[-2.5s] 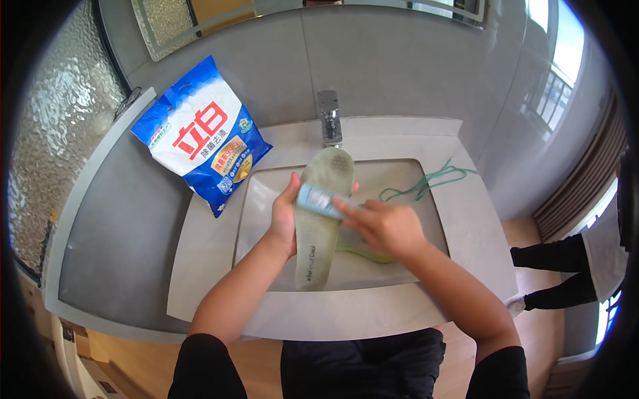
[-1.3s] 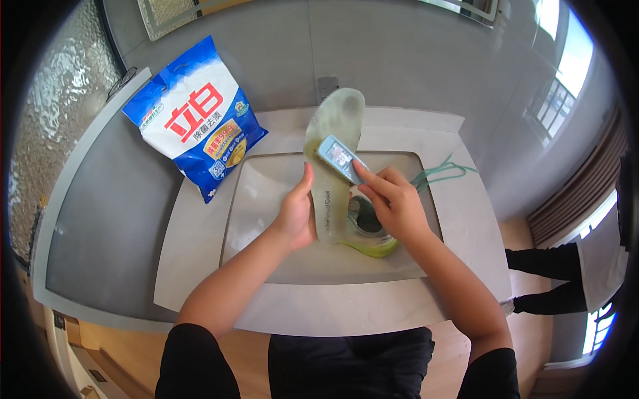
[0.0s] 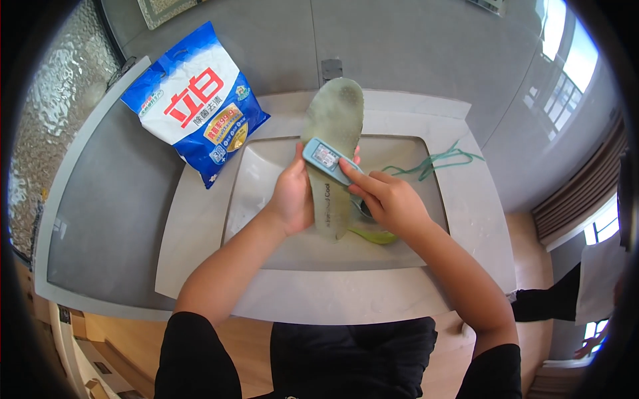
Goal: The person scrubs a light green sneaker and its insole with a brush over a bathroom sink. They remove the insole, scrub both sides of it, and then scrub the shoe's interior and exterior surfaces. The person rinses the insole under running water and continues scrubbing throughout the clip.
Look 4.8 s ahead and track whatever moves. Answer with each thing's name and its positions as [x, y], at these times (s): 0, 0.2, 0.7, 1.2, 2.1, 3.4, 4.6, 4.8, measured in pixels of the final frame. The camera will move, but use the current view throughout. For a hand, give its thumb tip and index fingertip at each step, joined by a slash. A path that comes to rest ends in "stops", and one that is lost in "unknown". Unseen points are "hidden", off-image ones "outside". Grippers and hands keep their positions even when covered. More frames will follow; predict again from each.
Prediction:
light green insole: [332, 145] [326, 163] [276, 140] [298, 137] [323, 160] [344, 177] [328, 191] [331, 188]
blue scrub brush with yellow bristles: [332, 164] [321, 181] [321, 241] [382, 147] [395, 141] [427, 127] [329, 167] [329, 148]
left hand: [300, 141]/[347, 140] [294, 139]/[340, 142] [247, 120]/[283, 114] [305, 137]/[304, 120] [252, 126]/[268, 125] [338, 191]/[338, 181] [304, 141]/[342, 134] [288, 136]/[328, 125]
right hand: [355, 193]/[340, 166] [350, 206]/[330, 181] [348, 244]/[329, 233] [365, 182]/[373, 174] [380, 167]/[386, 176] [400, 152]/[407, 159] [361, 188]/[345, 163] [345, 182]/[334, 156]

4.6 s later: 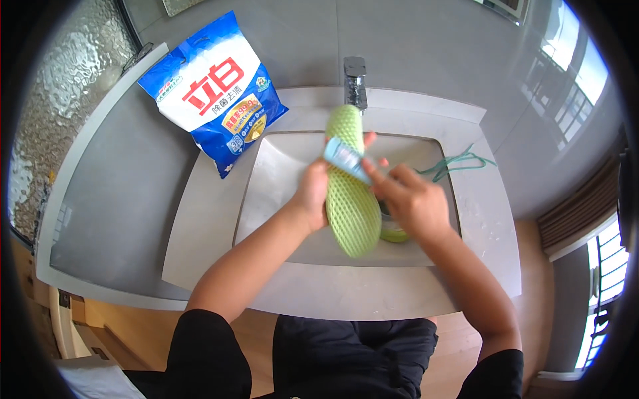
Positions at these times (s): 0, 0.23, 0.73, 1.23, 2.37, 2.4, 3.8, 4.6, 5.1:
light green insole: [348, 186] [351, 183] [327, 155] [404, 179] [416, 206] [413, 207] [330, 180] [308, 192] [317, 195]
blue scrub brush with yellow bristles: [350, 163] [352, 143] [346, 160] [428, 146] [445, 196] [449, 195] [329, 150] [314, 173] [329, 171]
left hand: [328, 135]/[365, 131] [312, 129]/[351, 121] [305, 118]/[319, 117] [359, 159]/[359, 160] [412, 219]/[405, 207] [404, 220]/[400, 206] [304, 125]/[326, 120] [250, 139]/[277, 115] [264, 134]/[293, 118]
right hand: [381, 186]/[367, 159] [366, 179]/[357, 152] [348, 202]/[361, 155] [434, 173]/[440, 149] [470, 223]/[455, 200] [472, 221]/[456, 198] [344, 182]/[339, 148] [359, 194]/[326, 165] [369, 198]/[341, 171]

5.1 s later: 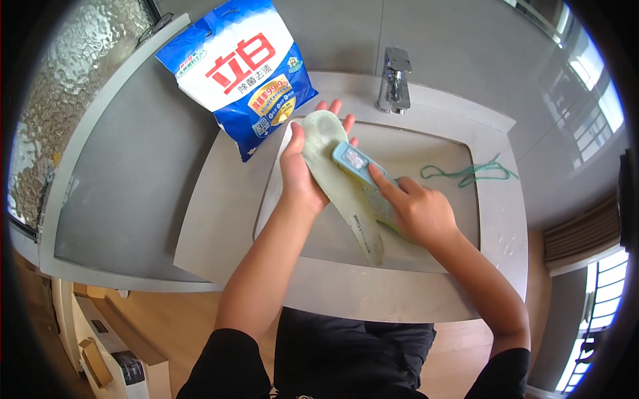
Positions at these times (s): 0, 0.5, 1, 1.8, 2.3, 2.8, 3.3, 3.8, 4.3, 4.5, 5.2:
light green insole: [344, 190] [350, 191] [348, 201] [375, 204] [340, 191] [308, 163] [360, 185] [315, 162] [346, 125] [328, 121] [317, 112]
blue scrub brush with yellow bristles: [358, 165] [335, 144] [340, 164] [344, 140] [328, 159] [316, 182] [351, 120] [375, 135] [360, 132] [344, 129] [354, 127]
left hand: [293, 120]/[325, 105] [299, 124]/[327, 112] [292, 126]/[318, 108] [328, 135]/[358, 132] [280, 120]/[320, 99] [248, 115]/[283, 92] [323, 117]/[359, 109] [244, 104]/[273, 82] [338, 122]/[375, 116] [314, 121]/[359, 120] [292, 110]/[331, 102]
right hand: [395, 197]/[371, 167] [361, 178]/[346, 149] [369, 191]/[352, 163] [367, 169]/[356, 144] [358, 189]/[343, 159] [350, 204]/[332, 177] [373, 154]/[363, 126] [378, 170]/[379, 137] [371, 164]/[380, 125] [371, 167]/[361, 134] [373, 171]/[366, 137]

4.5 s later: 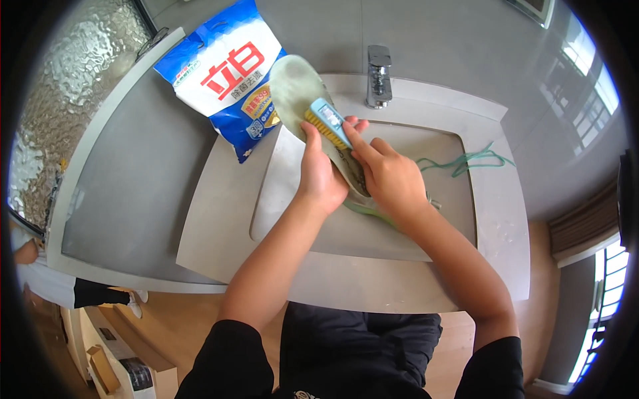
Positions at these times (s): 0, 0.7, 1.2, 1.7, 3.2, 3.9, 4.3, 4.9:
light green insole: [315, 120] [303, 112] [262, 109] [322, 125] [402, 150] [372, 77] [356, 98] [293, 93]
blue scrub brush with yellow bristles: [330, 126] [339, 124] [346, 144] [339, 136] [481, 97] [386, 112] [380, 118] [320, 143]
left hand: [302, 121]/[345, 117] [280, 111]/[317, 102] [251, 110]/[282, 95] [312, 124]/[343, 112] [370, 160]/[367, 161] [372, 149]/[373, 131] [342, 127]/[368, 125] [268, 117]/[314, 100]
right hand: [359, 161]/[347, 130] [360, 164]/[351, 132] [376, 175]/[358, 147] [370, 167]/[355, 143] [461, 109]/[450, 122] [386, 142]/[387, 142] [374, 155]/[378, 154] [346, 181]/[337, 140]

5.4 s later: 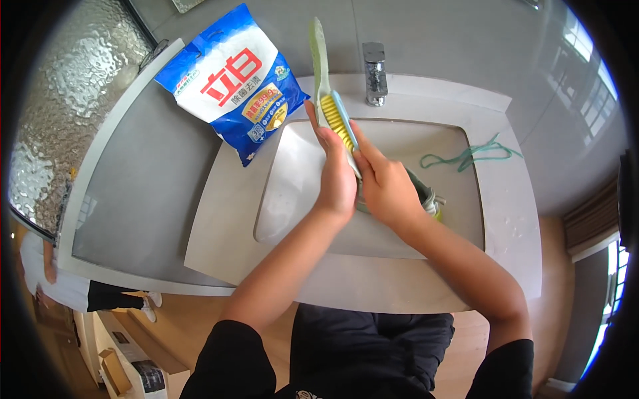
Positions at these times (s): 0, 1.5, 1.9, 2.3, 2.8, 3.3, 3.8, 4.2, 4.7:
light green insole: [323, 95] [320, 140] [328, 143] [344, 163] [363, 177] [363, 178] [362, 174] [369, 179] [398, 195]
blue scrub brush with yellow bristles: [340, 124] [338, 151] [333, 136] [345, 172] [373, 164] [382, 149] [388, 144] [418, 131] [430, 128]
left hand: [299, 126]/[330, 112] [293, 112]/[342, 104] [298, 124]/[335, 118] [329, 134]/[371, 131] [346, 142]/[378, 143] [353, 138]/[377, 143] [376, 162]/[383, 161] [383, 165]/[388, 163] [388, 200]/[394, 184]
right hand: [355, 170]/[349, 135] [352, 184]/[350, 140] [360, 173]/[344, 144] [388, 187]/[359, 163] [410, 192]/[385, 166] [420, 174]/[396, 151] [419, 170]/[403, 143] [436, 158]/[430, 133] [423, 158]/[427, 155]

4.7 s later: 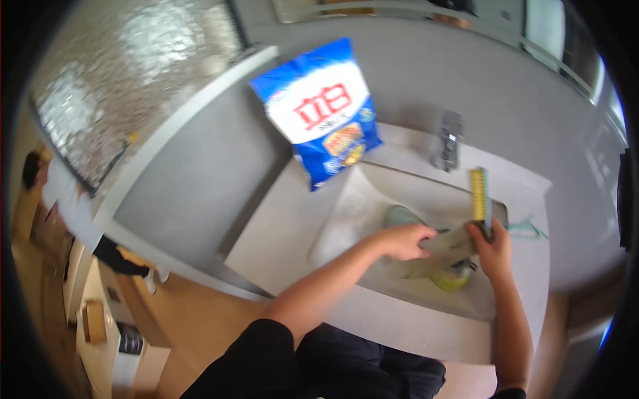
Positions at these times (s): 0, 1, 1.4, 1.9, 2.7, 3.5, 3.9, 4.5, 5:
light green insole: [439, 253] [433, 203] [400, 194] [411, 215] [404, 220] [381, 182] [370, 187] [383, 187] [368, 159]
blue scrub brush with yellow bristles: [481, 201] [500, 198] [453, 203] [411, 189] [414, 196] [402, 181] [382, 203] [434, 188] [414, 182]
left hand: [430, 256]/[437, 243] [393, 168]/[394, 155] [373, 162]/[417, 170] [391, 173]/[433, 185] [385, 172]/[425, 179] [348, 158]/[390, 149] [342, 155]/[379, 160] [343, 149]/[387, 143] [357, 151]/[390, 160]
right hand: [469, 227]/[473, 224] [484, 222]/[481, 232] [461, 238]/[460, 213] [429, 232]/[422, 195] [443, 234]/[426, 201] [408, 217]/[411, 184] [399, 236]/[392, 207] [427, 226]/[442, 197] [419, 215]/[424, 184]

